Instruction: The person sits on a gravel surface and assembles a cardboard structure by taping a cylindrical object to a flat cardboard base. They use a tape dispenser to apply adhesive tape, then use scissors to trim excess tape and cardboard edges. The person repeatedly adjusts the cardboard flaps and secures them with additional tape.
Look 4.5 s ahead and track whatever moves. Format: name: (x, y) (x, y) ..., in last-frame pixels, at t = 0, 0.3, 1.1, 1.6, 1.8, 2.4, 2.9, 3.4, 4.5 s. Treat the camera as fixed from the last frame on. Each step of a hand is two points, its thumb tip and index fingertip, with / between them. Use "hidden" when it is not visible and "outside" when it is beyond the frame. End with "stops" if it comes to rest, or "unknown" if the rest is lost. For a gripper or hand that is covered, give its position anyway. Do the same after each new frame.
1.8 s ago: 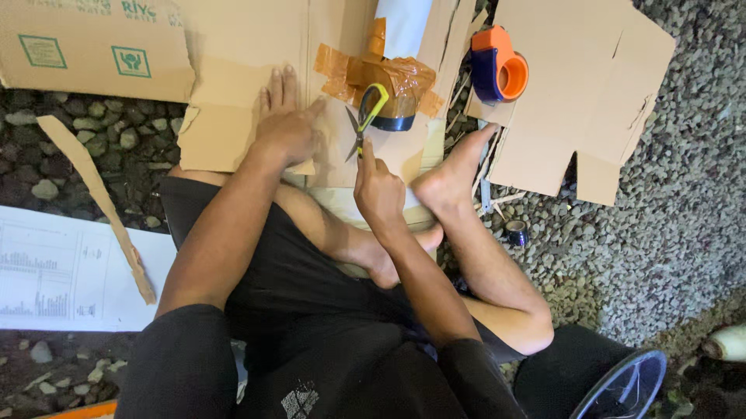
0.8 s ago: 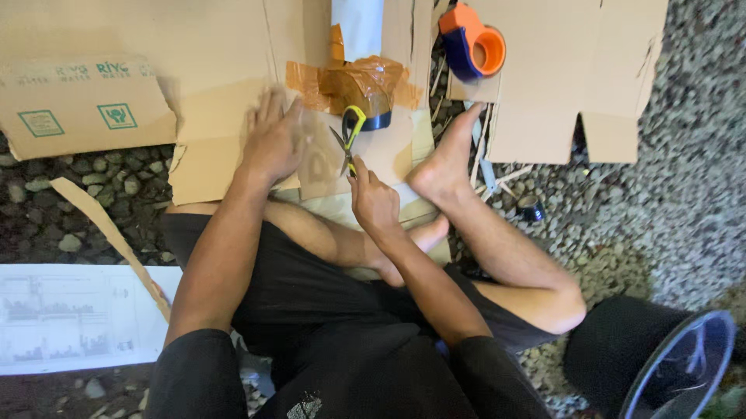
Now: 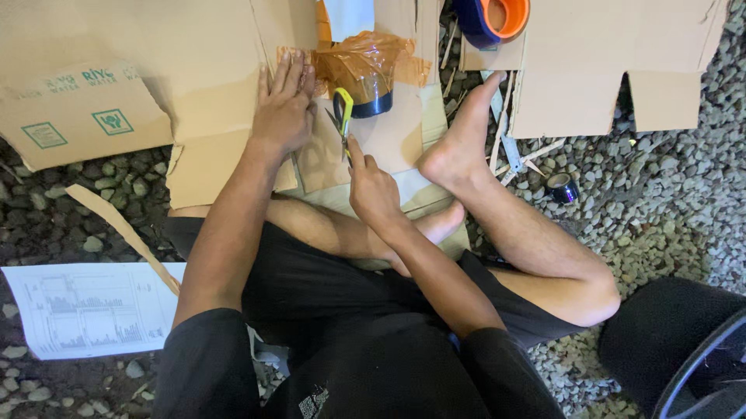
yellow-handled scissors: (344, 130) (343, 123) (342, 116) (339, 111) (340, 111) (339, 108) (338, 108) (345, 128) (357, 177)
left hand: (310, 108)/(309, 66) (314, 108)/(314, 60) (311, 101)/(320, 71) (312, 101)/(322, 70) (314, 99)/(322, 70) (312, 101)/(316, 93) (317, 101)/(322, 75) (315, 98)/(322, 69) (316, 94)/(324, 64)
right hand: (352, 172)/(355, 136) (349, 170)/(352, 131) (356, 164)/(350, 126) (355, 160)/(349, 123) (352, 160)/(347, 123) (352, 157)/(348, 122) (352, 155)/(347, 122) (359, 174)/(353, 140) (375, 222)/(367, 188)

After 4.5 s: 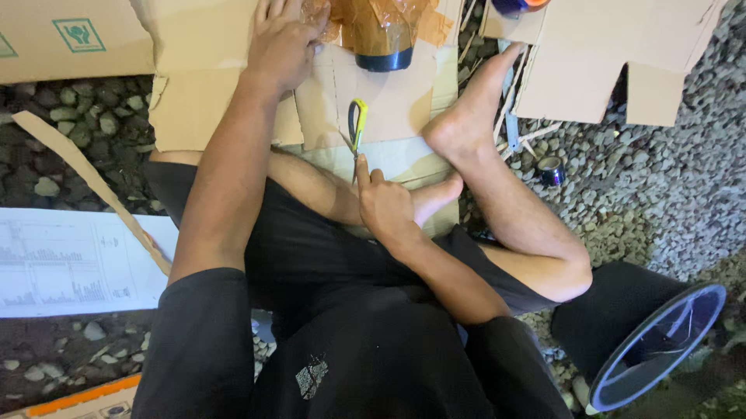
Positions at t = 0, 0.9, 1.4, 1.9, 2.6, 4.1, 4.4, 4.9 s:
yellow-handled scissors: (356, 142) outside outside outside outside outside outside outside
left hand: (320, 44)/(332, 10) (319, 36)/outside (318, 39)/outside (322, 28)/outside (321, 35)/outside (326, 34)/outside stops
right hand: (370, 191)/(365, 155) (360, 15)/outside (360, 23)/(355, 0) (361, 36)/(353, 17) outside outside outside outside

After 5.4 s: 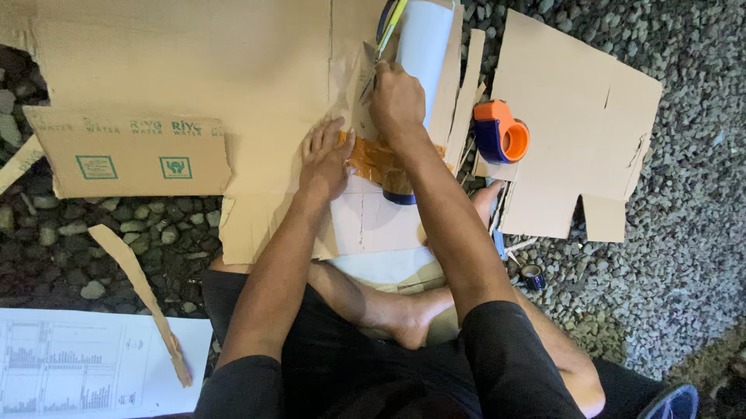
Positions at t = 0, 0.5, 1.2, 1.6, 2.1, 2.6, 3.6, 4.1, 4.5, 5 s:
yellow-handled scissors: (380, 49) (379, 81) (382, 55) (381, 23) (378, 62) (379, 16) (434, 212) (689, 196) (421, 312) (427, 327)
large Riyo Water cardboard sheet: (256, 99) (256, 99) (256, 99) (256, 99) (256, 99) (256, 99) (256, 99) (256, 99) (256, 99) (258, 131)
left hand: (352, 167)/(354, 131) (350, 166)/(356, 130) (346, 169)/(354, 132) (346, 170)/(354, 132) (349, 168)/(356, 131) (351, 171)/(354, 134) (355, 166)/(360, 129) (328, 186)/(328, 153) (160, 225)/(156, 215) (210, 182)/(228, 180)
right hand: (377, 84)/(377, 61) (379, 112)/(379, 96) (388, 85)/(382, 72) (385, 50)/(381, 32) (387, 90)/(383, 82) (382, 39)/(378, 25) (434, 222)/(434, 201) (645, 172)/(630, 176) (432, 324)/(424, 314) (445, 267)/(452, 250)

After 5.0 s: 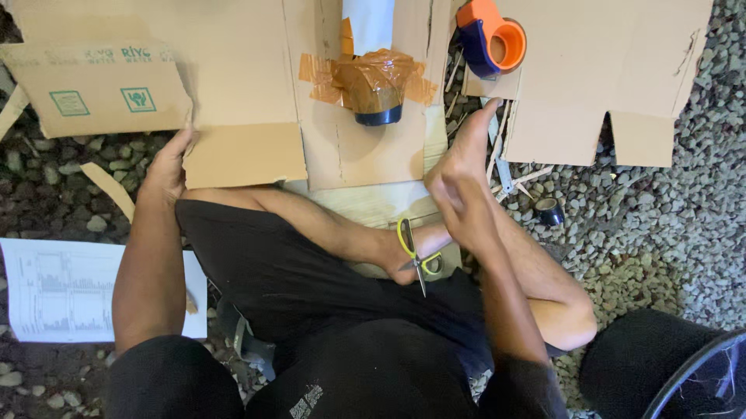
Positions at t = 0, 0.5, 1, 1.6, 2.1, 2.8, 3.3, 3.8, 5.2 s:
large Riyo Water cardboard sheet: (227, 64) (216, 58) (218, 61) (225, 64) (364, 38) (420, 52) (390, 50) (402, 37) (369, 25)
left hand: (189, 121)/(213, 122) (188, 123)/(185, 103) (196, 118)/(209, 118) (252, 122)/(254, 105) (238, 38)/(272, 47) (306, 62)/(303, 51) (300, 89)/(274, 66) (322, 76)/(302, 61) (297, 84)/(315, 79)
right hand: (439, 197)/(447, 178) (345, 82)/(413, 53) (339, 85)/(407, 57) (333, 85)/(403, 56) (339, 80)/(359, 64) (343, 98)/(353, 79) (340, 111)/(349, 90) (362, 108)/(373, 86) (364, 109)/(377, 76)

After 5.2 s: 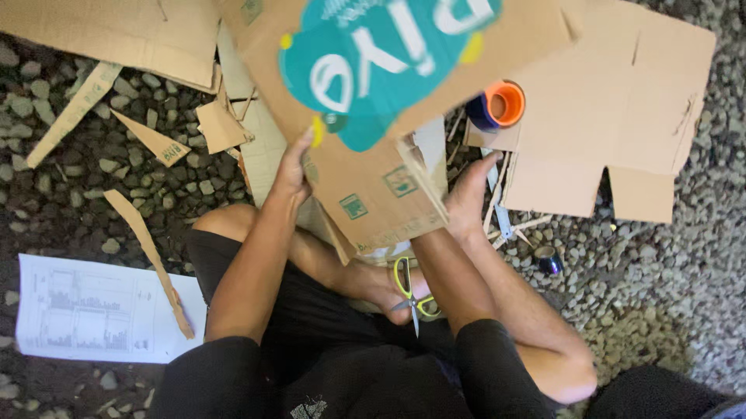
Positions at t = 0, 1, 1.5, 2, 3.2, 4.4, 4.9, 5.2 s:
large Riyo Water cardboard sheet: (379, 81) (196, 193) (202, 252) (383, 138) (444, 117) (274, 295) (241, 292) (260, 293)
white cylinder with brown tape and black end: hidden (303, 159) (323, 177) hidden hidden (384, 271) (372, 232) (392, 272)
left hand: (310, 130)/(327, 125) (295, 212)/(330, 192) (288, 228)/(322, 199) (286, 196)/(306, 156) (355, 211)/(352, 156) unknown
right hand: (370, 154)/(384, 125) (446, 301)/(463, 198) (391, 322)/(420, 234) (463, 359)/(466, 250) (440, 269)/(561, 203) (381, 335)/(368, 268) (391, 308)/(378, 259) (382, 305)/(373, 251)

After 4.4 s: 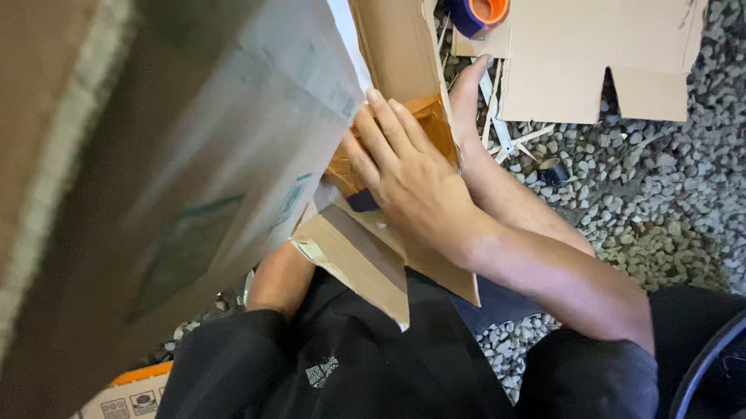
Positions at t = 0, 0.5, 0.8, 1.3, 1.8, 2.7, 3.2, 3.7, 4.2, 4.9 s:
large Riyo Water cardboard sheet: (256, 151) (226, 151) (245, 156) (246, 138) (233, 127) (207, 104) (296, 77) (348, 61) (211, 109) (359, 59)
white cylinder with brown tape and black end: (364, 128) (347, 90) (373, 135) (348, 82) hidden hidden hidden (383, 135) (315, 74) hidden
right hand: (369, 202)/(346, 122) (378, 177)/(356, 118) (368, 175)/(351, 111) (364, 172)/(350, 120) (432, 232)/(424, 182) (421, 133)/(408, 81) (427, 128)/(466, 28) unknown

